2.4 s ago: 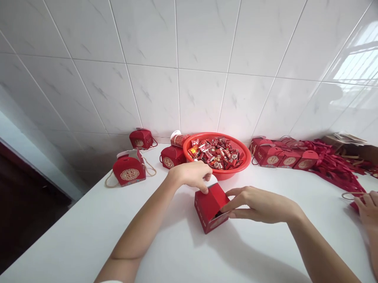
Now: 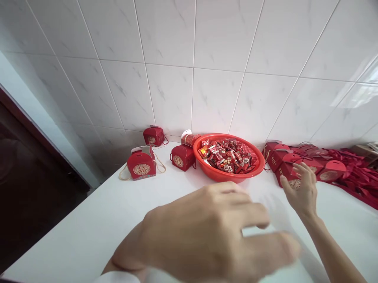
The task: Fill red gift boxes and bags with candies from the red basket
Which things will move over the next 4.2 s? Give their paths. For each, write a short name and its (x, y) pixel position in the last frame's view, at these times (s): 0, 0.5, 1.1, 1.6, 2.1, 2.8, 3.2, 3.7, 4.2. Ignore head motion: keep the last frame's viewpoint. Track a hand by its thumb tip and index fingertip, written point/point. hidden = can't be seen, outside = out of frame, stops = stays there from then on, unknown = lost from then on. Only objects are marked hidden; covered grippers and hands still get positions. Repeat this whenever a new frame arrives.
red gift box with rope handles: (142, 164) (142, 164) (144, 164) (195, 200) (224, 211) (226, 210) (229, 205) stops
left hand: (267, 249)/(282, 248) (211, 152)/(207, 156) (146, 152)/(150, 155) (200, 180)/(178, 179) (203, 203)/(218, 185) (219, 210)/(218, 184) (218, 207)/(216, 181) (214, 166)/(219, 165) (230, 172)/(233, 174)
right hand: (282, 174)/(289, 163) (262, 182)/(260, 172) (259, 183)/(256, 174) (261, 184)/(257, 177) (238, 206)/(230, 207) (240, 199)/(236, 194) (249, 195)/(254, 208) (253, 191)/(252, 194) (244, 147)/(242, 149)

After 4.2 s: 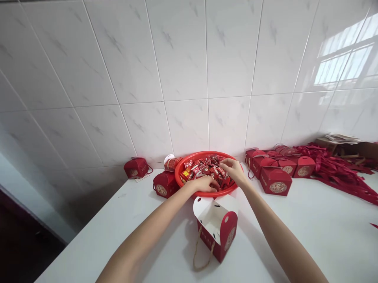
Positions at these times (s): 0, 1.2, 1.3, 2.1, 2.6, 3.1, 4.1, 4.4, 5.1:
handful of wrapped candies: hidden (223, 169) (223, 169) (218, 164) (218, 165) (222, 168) (223, 169) (221, 165) (227, 161)
left hand: (215, 192)/(220, 192) (216, 194)/(220, 195) (216, 193)/(221, 194) (215, 166)/(217, 158) (217, 164)/(215, 156) (212, 171)/(217, 165) (213, 164)/(211, 170) (218, 164)/(219, 161) (221, 188)/(222, 183)
right hand: (220, 164)/(220, 166) (222, 167)/(222, 168) (223, 167)/(222, 168) (220, 166)/(220, 164) (218, 167)/(218, 166) (220, 169)/(223, 167) (221, 167)/(224, 173) (218, 168)/(219, 169) (226, 162)/(228, 162)

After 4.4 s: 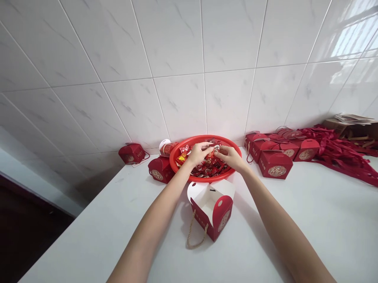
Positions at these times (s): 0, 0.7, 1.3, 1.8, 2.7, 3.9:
handful of wrapped candies: (217, 149) (223, 145) (223, 144) (224, 143) (222, 146) (228, 142)
left hand: (213, 149)/(215, 146) (217, 173)/(218, 168) (214, 178)/(216, 181) (220, 158)/(215, 159) (211, 141)/(213, 150) (208, 153)/(211, 152)
right hand: (213, 153)/(215, 154) (222, 146)/(224, 147) (219, 145)/(222, 145) (220, 145)/(220, 145) (218, 147)/(218, 148) (225, 142)/(226, 144)

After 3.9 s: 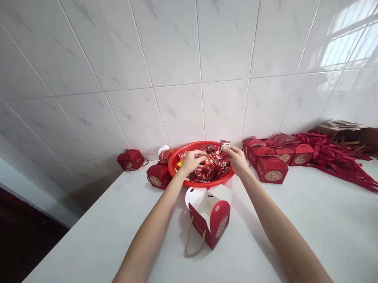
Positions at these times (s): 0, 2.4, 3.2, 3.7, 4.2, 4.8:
red gift box with rope handles: (210, 217) (206, 233) (210, 233) (216, 232) (273, 172) (268, 168)
right hand: (222, 147)/(223, 149) (215, 239)/(219, 230) (208, 244)/(208, 212) (212, 231)/(214, 213) (265, 165)/(275, 157) (257, 156)/(277, 149)

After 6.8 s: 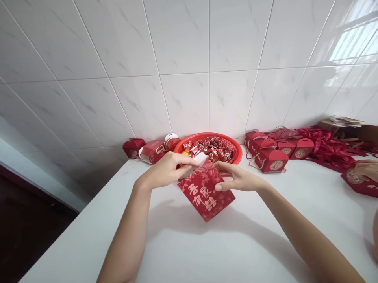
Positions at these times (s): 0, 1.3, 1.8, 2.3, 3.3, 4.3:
red paper gift bag with gold characters: (206, 189) (215, 200) stops
left hand: (194, 165)/(202, 168) (219, 174)/(223, 174) (208, 161)/(208, 160) (212, 173)/(215, 168) (207, 157)/(211, 151) (204, 159)/(214, 153)

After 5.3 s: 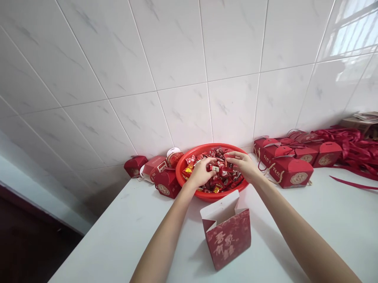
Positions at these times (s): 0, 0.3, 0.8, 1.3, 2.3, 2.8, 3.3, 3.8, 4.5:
handful of wrapped candies: (228, 158) (223, 162) (219, 167) (217, 163) (225, 161) (225, 161) (225, 161) (224, 162) (219, 164)
left hand: (214, 172)/(218, 160) (214, 169)/(217, 161) (217, 172)/(220, 165) (215, 168)/(216, 157) (213, 192)/(220, 188) (215, 177)/(218, 178) (210, 161)/(212, 158) (213, 162)/(214, 158) (217, 165)/(215, 162)
right hand: (225, 159)/(225, 156) (224, 162)/(223, 159) (218, 167)/(218, 164) (216, 164)/(217, 165) (222, 158)/(228, 162) (222, 158)/(226, 161) (221, 159)/(223, 161) (220, 161)/(222, 161) (219, 165)/(219, 162)

